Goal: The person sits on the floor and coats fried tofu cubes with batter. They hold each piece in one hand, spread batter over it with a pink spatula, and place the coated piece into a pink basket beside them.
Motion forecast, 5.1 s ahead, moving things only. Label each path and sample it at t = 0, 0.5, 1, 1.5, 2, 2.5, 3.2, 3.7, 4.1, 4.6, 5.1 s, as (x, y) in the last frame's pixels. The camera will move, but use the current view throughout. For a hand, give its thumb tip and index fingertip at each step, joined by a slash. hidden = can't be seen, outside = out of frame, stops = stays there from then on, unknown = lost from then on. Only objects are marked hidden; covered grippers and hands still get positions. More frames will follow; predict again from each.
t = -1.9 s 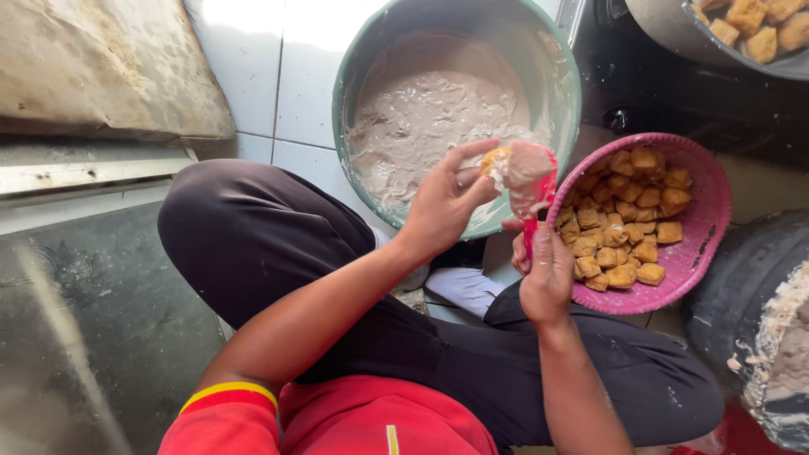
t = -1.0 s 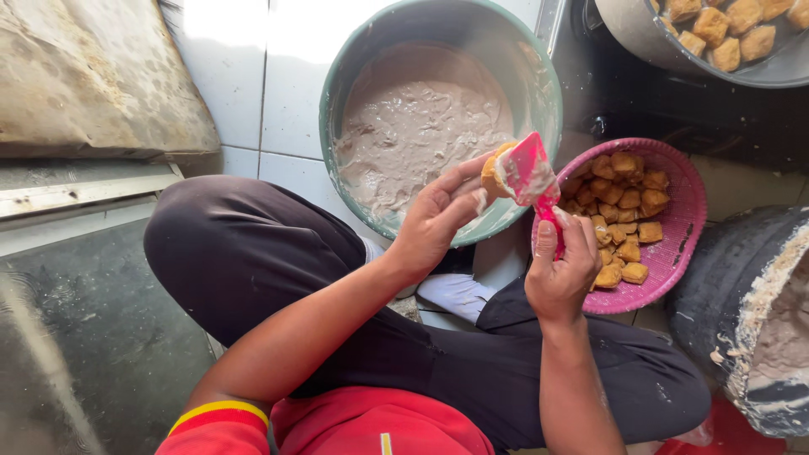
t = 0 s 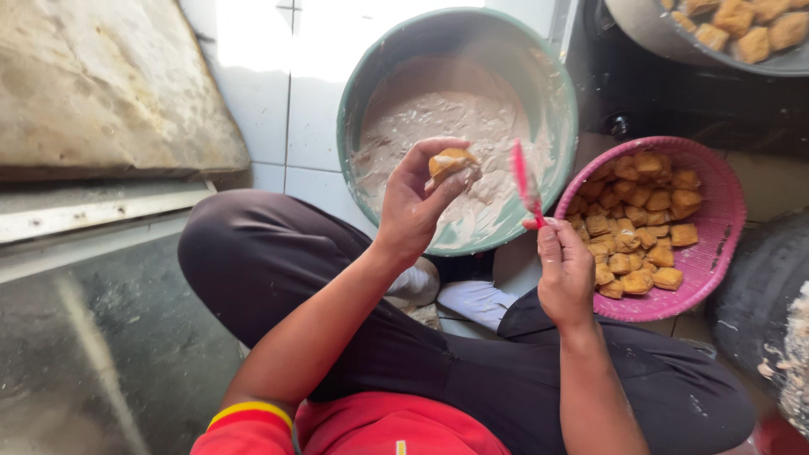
pink spatula: (527, 188) (694, 96) outside (666, 186) (614, 132) (491, 205) (513, 201) (584, 183) (583, 188) (592, 178) (546, 194)
fried tofu cube: (453, 166) (622, 138) hidden hidden hidden hidden hidden hidden hidden hidden hidden
fried tofu cube: hidden hidden hidden hidden (520, 199) (457, 139) (439, 124) (510, 192) (554, 234) (542, 215) (528, 180)
left hand: (467, 183)/(464, 152) (533, 224)/(534, 169) (506, 193)/(517, 162) (520, 191)/(519, 170) (527, 208)/(536, 184) (467, 144)/(447, 133) (439, 131)/(434, 128) (547, 219)/(527, 243) (550, 215)/(529, 251) (534, 200)/(537, 213) (517, 187)/(523, 167)
right hand: (540, 230)/(526, 226) (621, 158)/(624, 148) (794, 161)/(785, 158) (615, 208)/(626, 202) (535, 201)/(536, 189) (503, 209)/(499, 207) (536, 230)/(529, 230) (551, 227)/(559, 223) (554, 241)/(562, 229) (567, 227)/(559, 228) (555, 230)/(543, 221)

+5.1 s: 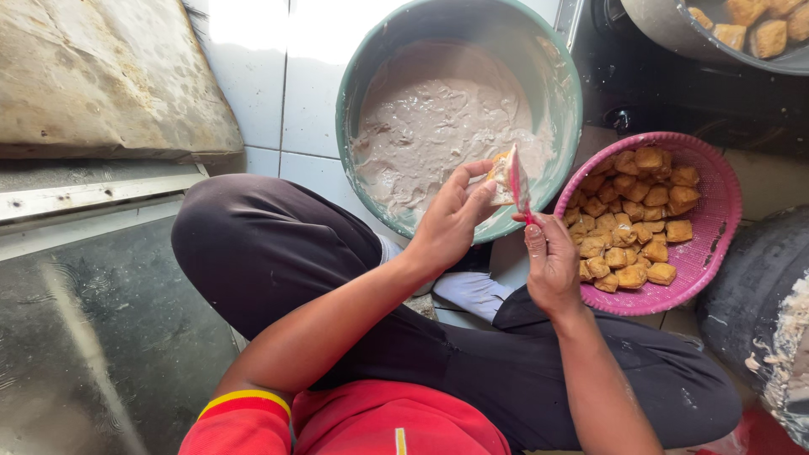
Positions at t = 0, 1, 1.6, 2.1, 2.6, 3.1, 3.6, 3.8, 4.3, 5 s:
pink spatula: (521, 190) (571, 190) (591, 192) outside (762, 190) (710, 169) (602, 143) (518, 132) (532, 146) (554, 168)
fried tofu cube: (502, 176) (484, 165) (537, 224) hidden hidden hidden hidden hidden hidden hidden
fried tofu cube: hidden hidden hidden hidden hidden (651, 177) (537, 207) (498, 151) (461, 121) (501, 179)
left hand: (491, 183)/(498, 162) (498, 184)/(486, 149) (543, 252)/(553, 189) (529, 222)/(530, 153) (530, 203)/(540, 162) (527, 197)/(536, 161) (539, 224)/(555, 182) (496, 165)/(495, 132) (463, 139)/(455, 105) (500, 183)/(500, 173)
right hand: (528, 227)/(518, 217) (581, 223)/(589, 211) (533, 249)/(540, 222) (802, 36)/(791, 21) (706, 180)/(697, 199) (656, 162)/(662, 164) (563, 193)/(549, 199) (529, 185)/(526, 176) (473, 214)/(469, 213) (514, 219)/(516, 215)

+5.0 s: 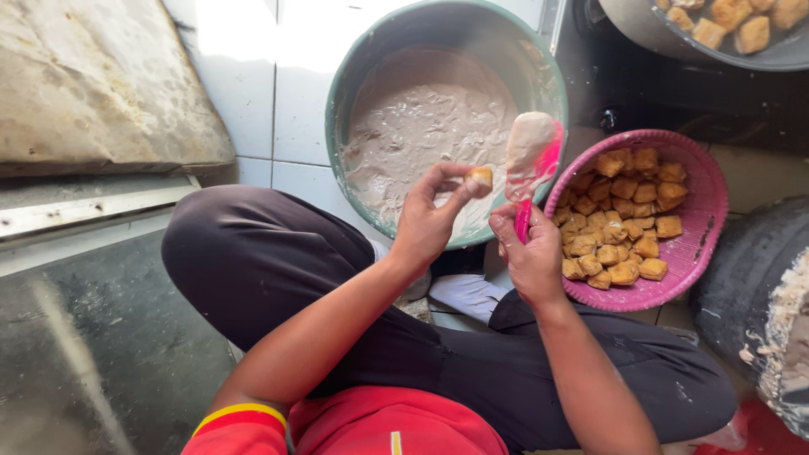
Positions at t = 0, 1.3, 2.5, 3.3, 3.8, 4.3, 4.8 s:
pink spatula: (531, 168) (566, 168) (538, 174) (527, 179) (526, 198) (534, 201) (581, 170)
fried tofu cube: (479, 181) (505, 228) (480, 187) (489, 166) (482, 179) (477, 179) (514, 204)
left hand: (477, 185)/(478, 175) (494, 228)/(493, 226) (478, 186)/(481, 180) (479, 194)/(476, 144) (495, 206)/(485, 170) (485, 196)/(489, 162) (521, 246)/(521, 185)
right hand: (495, 219)/(497, 216) (525, 232)/(517, 225) (528, 224)/(514, 222) (542, 209)/(548, 198) (546, 227)/(559, 213) (552, 230)/(556, 217) (519, 218)/(528, 203)

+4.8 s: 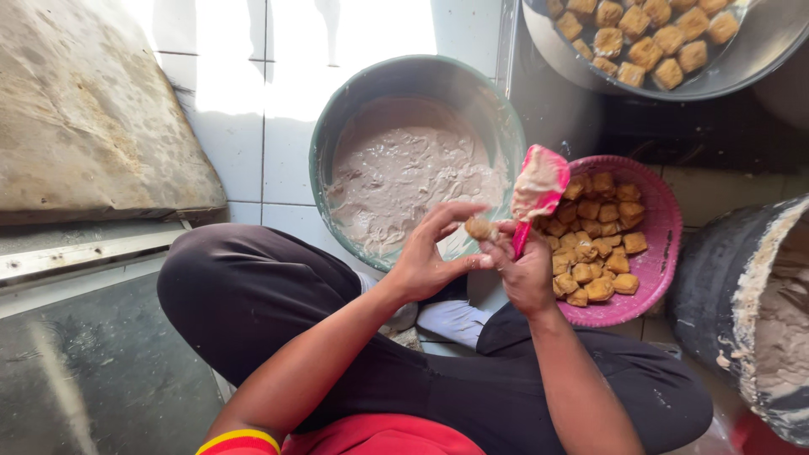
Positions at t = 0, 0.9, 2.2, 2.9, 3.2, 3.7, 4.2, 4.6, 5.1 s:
pink spatula: (535, 196) (622, 199) (418, 235) (479, 205) (513, 194) (518, 193) (470, 208) (491, 203) (509, 210)
fried tofu cube: hidden hidden (391, 180) (415, 185) (470, 236) (473, 239) (440, 197) (463, 193) (423, 193)
left hand: (486, 265)/(481, 211) (446, 217)/(456, 208) (366, 179)/(403, 171) (408, 181)/(415, 184) (473, 235)/(461, 239) (475, 240)/(475, 242) (437, 202)/(439, 184) (456, 229)/(450, 178) (429, 198)/(422, 183)
right hand: (486, 242)/(493, 228) (566, 204)/(588, 220) (431, 240)/(427, 236) (484, 246)/(480, 241) (475, 249)/(486, 237) (491, 241)/(491, 236) (487, 237)/(477, 233) (501, 232)/(508, 222) (521, 237)/(528, 227)

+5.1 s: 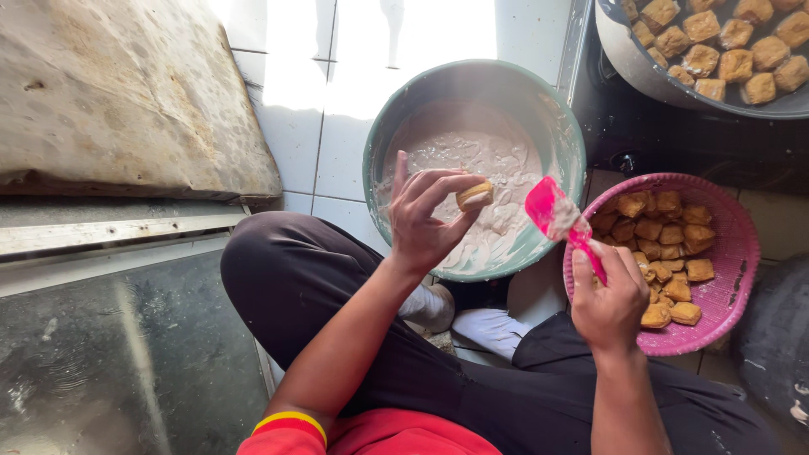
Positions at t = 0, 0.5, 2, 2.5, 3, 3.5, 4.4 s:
pink spatula: (564, 220) (541, 226) (646, 237) (639, 203) (621, 203) (536, 216) (553, 233)
fried tofu cube: (475, 196) (498, 221) hidden hidden hidden hidden hidden
fried tofu cube: hidden hidden hidden (548, 250) (535, 243) (508, 219) (518, 220)
left hand: (480, 201)/(476, 185) (503, 234)/(501, 214) (509, 220)/(510, 195) (538, 255)/(547, 232) (520, 225)/(526, 236) (509, 219)/(516, 216) (525, 240)/(527, 207)
right hand: (575, 249)/(583, 240) (571, 257)/(564, 254) (602, 272)/(626, 274) (566, 249)/(593, 255) (550, 246)/(553, 236) (540, 254)/(514, 251) (564, 261)/(576, 251)

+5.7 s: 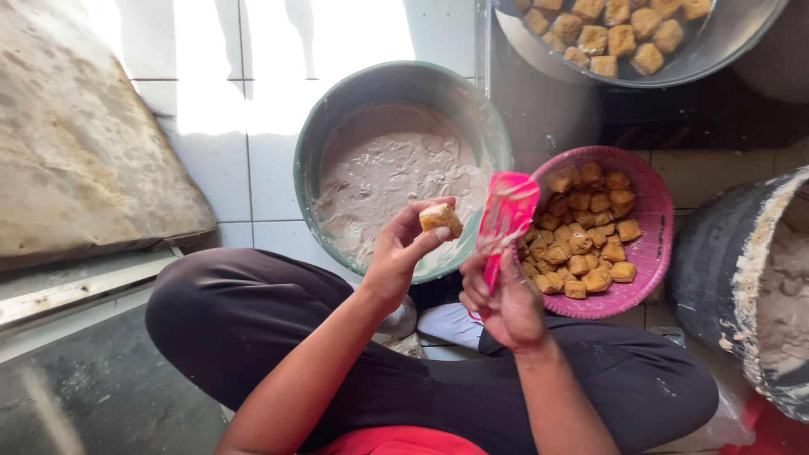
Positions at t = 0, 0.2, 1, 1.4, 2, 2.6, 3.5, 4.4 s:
pink spatula: (503, 224) (526, 202) (624, 196) (563, 210) (600, 179) (436, 233) (451, 211) (451, 211)
fried tofu cube: (440, 221) (456, 231) hidden hidden hidden hidden hidden hidden
fried tofu cube: hidden hidden hidden hidden (521, 214) (370, 194) (391, 198) (424, 199)
left hand: (444, 234)/(446, 214) (464, 248)/(467, 222) (443, 222)/(430, 234) (428, 210)/(415, 225) (467, 241)/(461, 204) (380, 192)/(373, 188) (388, 196)/(386, 191) (428, 212)/(419, 187)
right hand: (504, 258)/(467, 263) (464, 255)/(466, 232) (566, 202)/(574, 199) (527, 230)/(539, 224) (534, 217)/(547, 206) (453, 237)/(446, 231) (460, 251)/(461, 235) (480, 242)/(470, 236)

